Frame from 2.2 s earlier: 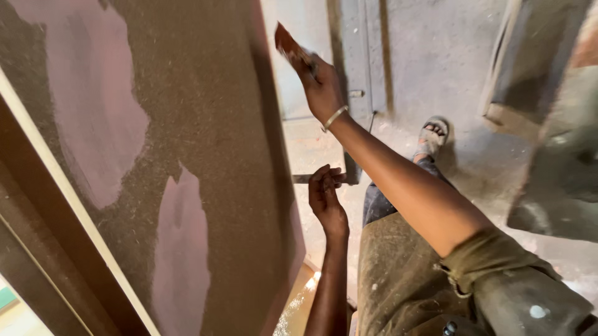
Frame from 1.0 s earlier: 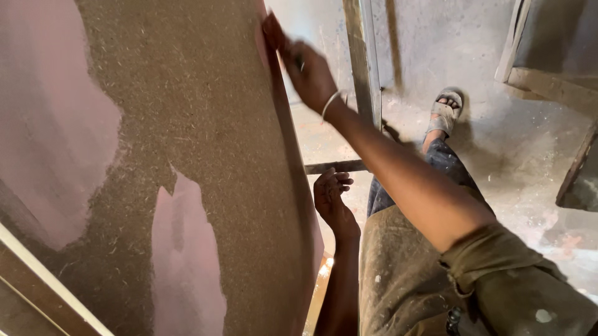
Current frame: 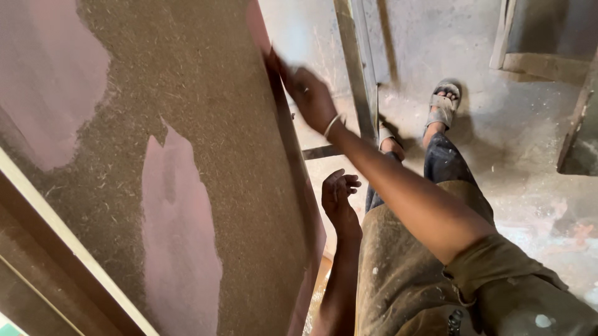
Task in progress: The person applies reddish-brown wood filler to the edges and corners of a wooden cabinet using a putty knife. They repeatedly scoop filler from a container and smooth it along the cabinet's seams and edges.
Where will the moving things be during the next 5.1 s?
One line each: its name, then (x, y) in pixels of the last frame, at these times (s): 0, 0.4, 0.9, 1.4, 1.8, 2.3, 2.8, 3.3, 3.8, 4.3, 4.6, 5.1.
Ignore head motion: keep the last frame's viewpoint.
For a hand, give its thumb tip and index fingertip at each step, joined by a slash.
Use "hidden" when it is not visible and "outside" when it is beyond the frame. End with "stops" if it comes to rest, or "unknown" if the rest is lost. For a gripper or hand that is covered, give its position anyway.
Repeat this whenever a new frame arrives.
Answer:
flat metal putty knife coated in filler: (281, 67) (281, 48) (319, 114) (314, 138) (323, 138) (312, 165) (311, 159) (330, 196) (340, 210) (356, 235) (355, 240) (352, 260)
left hand: (343, 184)/(346, 175) (345, 186)/(348, 177) (349, 200)/(353, 191) (355, 211)/(358, 201) (354, 211)/(358, 203) (356, 219)/(359, 209) (355, 212)/(357, 205) (351, 213)/(352, 206) (345, 232)/(340, 219) (342, 232)/(346, 212) (342, 237)/(350, 213) (345, 259)/(351, 237)
right hand: (288, 86)/(289, 82) (296, 61)/(279, 45) (325, 112)/(324, 115) (315, 131)/(318, 138) (322, 137)/(325, 146) (319, 157)/(316, 160) (310, 156)/(316, 168) (347, 184)/(335, 185) (308, 119)/(292, 129) (382, 194)/(341, 211) (357, 163)/(338, 134) (309, 184)/(307, 148)

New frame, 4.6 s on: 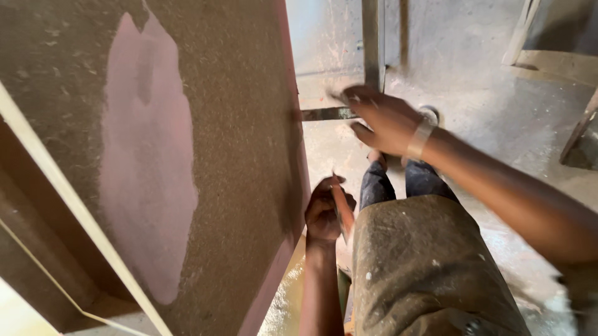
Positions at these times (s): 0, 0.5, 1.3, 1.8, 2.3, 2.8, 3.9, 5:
flat metal putty knife coated in filler: (342, 207) (336, 229) (405, 241) outside outside outside outside outside
left hand: (329, 203)/(340, 180) (328, 227)/(337, 205) (386, 228)/(414, 203) outside outside outside outside outside
right hand: (356, 128)/(341, 93) (301, 150)/(305, 111) (518, 275)/(490, 258) outside outside outside outside outside

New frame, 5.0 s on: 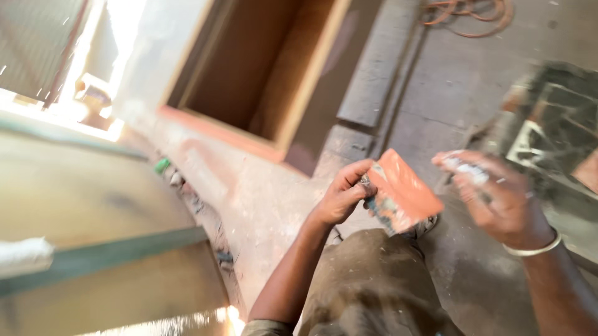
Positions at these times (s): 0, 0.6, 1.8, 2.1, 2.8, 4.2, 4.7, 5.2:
flat metal putty knife coated in filler: (400, 193) (324, 226) outside outside outside outside outside (377, 9)
left hand: (369, 190)/(382, 174) (292, 211)/(324, 195) outside outside outside outside outside (365, 12)/outside
right hand: (459, 179)/(447, 161) (349, 202)/(323, 194) outside outside outside outside outside outside

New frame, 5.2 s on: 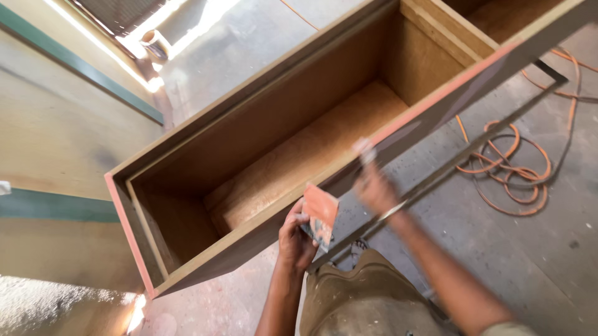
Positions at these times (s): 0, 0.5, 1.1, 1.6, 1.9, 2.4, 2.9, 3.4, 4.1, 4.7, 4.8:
flat metal putty knife coated in filler: (319, 217) (308, 218) (247, 259) (246, 284) (230, 255) (224, 271) (183, 273) (116, 305) (111, 311) (96, 317) (106, 308)
left hand: (304, 215)/(315, 195) (294, 219)/(302, 194) (222, 255)/(252, 235) (226, 272)/(245, 257) (210, 254)/(228, 242) (204, 273)/(221, 249) (163, 281)/(181, 253) (95, 314)/(117, 278) (91, 318)/(114, 287) (81, 319)/(98, 291) (90, 316)/(107, 288)
right hand: (361, 178)/(368, 151) (360, 197)/(360, 186) (281, 250)/(272, 226) (269, 308)/(245, 285) (282, 286)/(271, 248) (321, 213)/(324, 208) (256, 258)/(258, 244) (269, 253)/(272, 243) (210, 281)/(222, 245) (217, 283)/(228, 257) (185, 302)/(190, 273)

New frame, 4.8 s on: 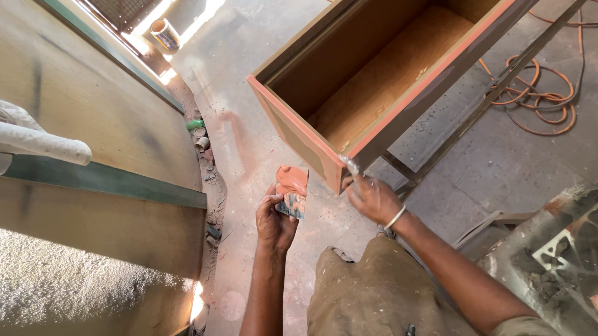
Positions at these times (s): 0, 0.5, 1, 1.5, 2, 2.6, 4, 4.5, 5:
flat metal putty knife coated in filler: (291, 191) (285, 203) (247, 104) (255, 13) outside (297, 16) (295, 8) outside outside
left hand: (280, 199)/(284, 175) (257, 198)/(282, 175) (228, 96)/(242, 91) outside/(262, 2) outside (309, 2)/(314, 11) (309, 2)/(304, 14) outside/(324, 0) outside
right hand: (351, 187)/(350, 159) (319, 189)/(303, 179) (275, 97)/(269, 86) (270, 37)/(272, 18) (241, 19)/(261, 11) (263, 35)/(281, 54) (288, 51)/(289, 66) (270, 84)/(262, 96) (316, 42)/(312, 56)

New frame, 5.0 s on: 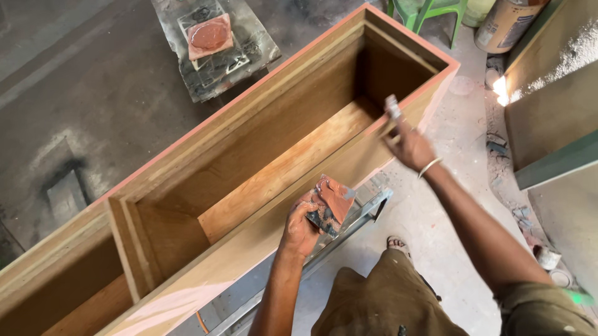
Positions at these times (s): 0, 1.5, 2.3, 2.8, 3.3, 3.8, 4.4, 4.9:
flat metal putty knife coated in filler: (330, 204) (321, 215) (310, 232) (252, 277) (225, 308) (188, 329) outside outside
left hand: (313, 204)/(322, 192) (305, 214)/(311, 207) (295, 227)/(306, 217) (237, 273)/(250, 265) (207, 303)/(222, 296) (172, 329)/(183, 320) outside outside
right hand: (383, 143)/(388, 119) (373, 174)/(358, 159) (381, 147)/(386, 117) (298, 209)/(305, 181) (309, 199)/(309, 188) (241, 261)/(244, 240) (226, 267)/(222, 252) (179, 313)/(182, 292)

